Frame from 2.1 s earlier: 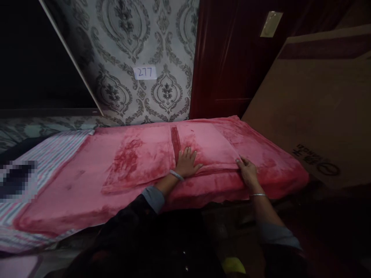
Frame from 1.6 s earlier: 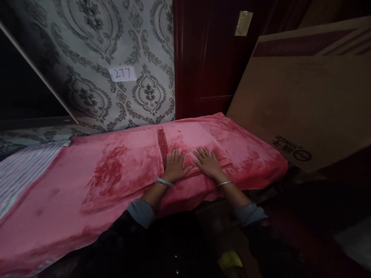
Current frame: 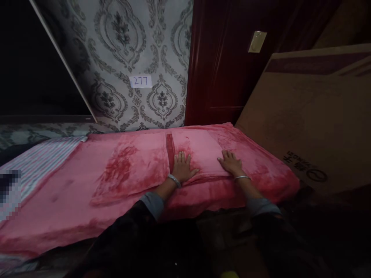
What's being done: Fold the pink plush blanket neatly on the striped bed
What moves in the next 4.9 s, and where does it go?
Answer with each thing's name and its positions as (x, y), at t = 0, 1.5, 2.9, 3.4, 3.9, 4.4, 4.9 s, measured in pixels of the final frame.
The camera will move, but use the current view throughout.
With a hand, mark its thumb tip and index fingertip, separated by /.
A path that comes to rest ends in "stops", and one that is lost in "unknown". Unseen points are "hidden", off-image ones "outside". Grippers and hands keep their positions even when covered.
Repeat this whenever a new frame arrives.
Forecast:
pink plush blanket: (168, 162) (168, 162) (167, 159) (172, 152) (204, 158) (198, 155) (200, 155)
left hand: (198, 169)/(189, 155) (161, 188)/(159, 171) (114, 165)/(118, 163) (130, 133)/(133, 128) (205, 131)/(203, 131) (174, 146)/(172, 146) (180, 159)/(181, 158)
right hand: (217, 156)/(220, 150) (163, 191)/(162, 176) (155, 162)/(160, 148) (159, 143)/(162, 141) (222, 139)/(210, 144) (216, 146)/(213, 142) (219, 150)/(221, 148)

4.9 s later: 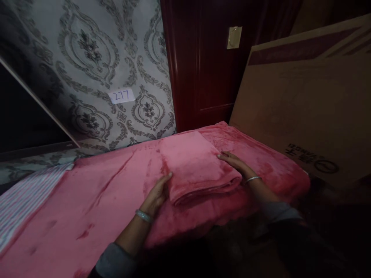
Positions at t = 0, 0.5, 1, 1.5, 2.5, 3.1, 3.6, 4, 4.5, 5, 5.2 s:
pink plush blanket: (196, 166) (175, 170) (149, 197) (151, 194) (159, 191) (156, 187) (164, 184) (165, 185) (168, 185) (162, 185) (158, 187)
right hand: (217, 156)/(218, 152) (206, 168)/(208, 154) (188, 181)/(187, 175) (178, 157)/(180, 156) (205, 196)/(208, 187) (193, 172)/(192, 169) (191, 159)/(189, 146) (191, 159)/(193, 150) (191, 166)/(190, 157) (193, 179)/(197, 164) (195, 189)/(201, 169)

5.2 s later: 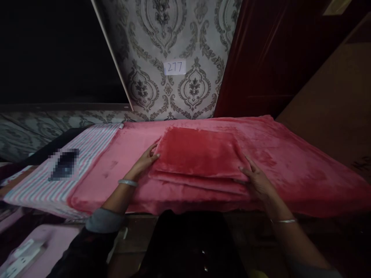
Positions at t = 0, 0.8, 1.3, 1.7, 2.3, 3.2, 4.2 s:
left hand: (162, 153)/(158, 144) (157, 153)/(155, 148) (182, 134)/(178, 126) (182, 138)/(177, 131) (195, 161)/(194, 147) (198, 182)/(195, 166) (173, 157)/(172, 144)
right hand: (237, 166)/(243, 152) (243, 171)/(244, 163) (215, 135)/(218, 129) (213, 141)/(217, 136) (202, 155)/(200, 146) (211, 186)/(208, 173) (229, 173)/(229, 159)

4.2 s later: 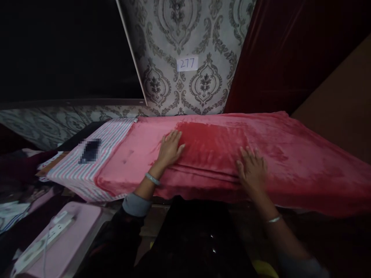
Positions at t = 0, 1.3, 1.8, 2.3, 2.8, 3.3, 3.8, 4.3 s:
right hand: (237, 163)/(238, 151) (240, 140)/(239, 137) (238, 150)/(236, 149) (244, 158)/(243, 149) (174, 154)/(170, 143) (167, 165)/(162, 155) (175, 180)/(167, 166) (202, 171)/(197, 157)

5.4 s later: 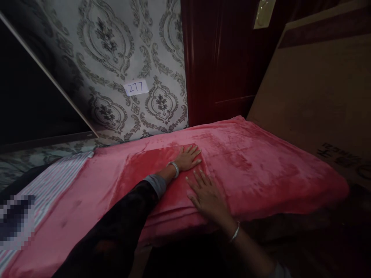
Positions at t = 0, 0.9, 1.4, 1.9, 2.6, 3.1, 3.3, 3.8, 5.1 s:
pink plush blanket: (165, 184) (165, 184) (165, 184) (165, 184) (165, 184) (165, 184) (165, 184) (165, 184) (167, 194)
left hand: (200, 161)/(200, 151) (187, 215)/(185, 191) (185, 219)/(187, 198) (170, 217)/(170, 196) (170, 223)/(166, 200) (153, 223)/(147, 203) (154, 224)/(146, 204) (121, 228)/(129, 214) (115, 185)/(123, 180)
right hand: (189, 194)/(186, 179) (177, 179)/(172, 166) (166, 161)/(166, 153) (153, 170)/(154, 160) (149, 162)/(150, 156) (130, 177)/(132, 166) (132, 172)/(134, 162) (130, 203)/(128, 187) (141, 201)/(143, 196)

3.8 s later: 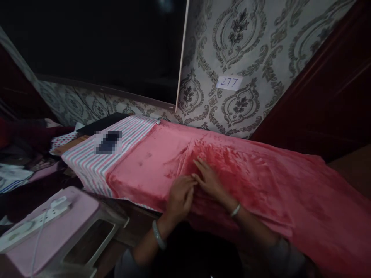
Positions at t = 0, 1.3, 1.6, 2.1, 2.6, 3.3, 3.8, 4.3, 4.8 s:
pink plush blanket: (235, 181) (237, 186) (241, 187) (236, 187) (238, 187) (236, 186) (237, 186) (238, 186) (241, 181)
left hand: (191, 188)/(197, 182) (192, 153)/(193, 152) (194, 158)/(194, 154) unknown
right hand: (192, 173)/(191, 159) (209, 177)/(206, 174) (213, 174)/(205, 168) (190, 158)/(194, 148) (198, 156)/(198, 151) (199, 156)/(198, 153) (199, 154)/(199, 151) (201, 148)/(195, 154) (187, 165)/(187, 154)

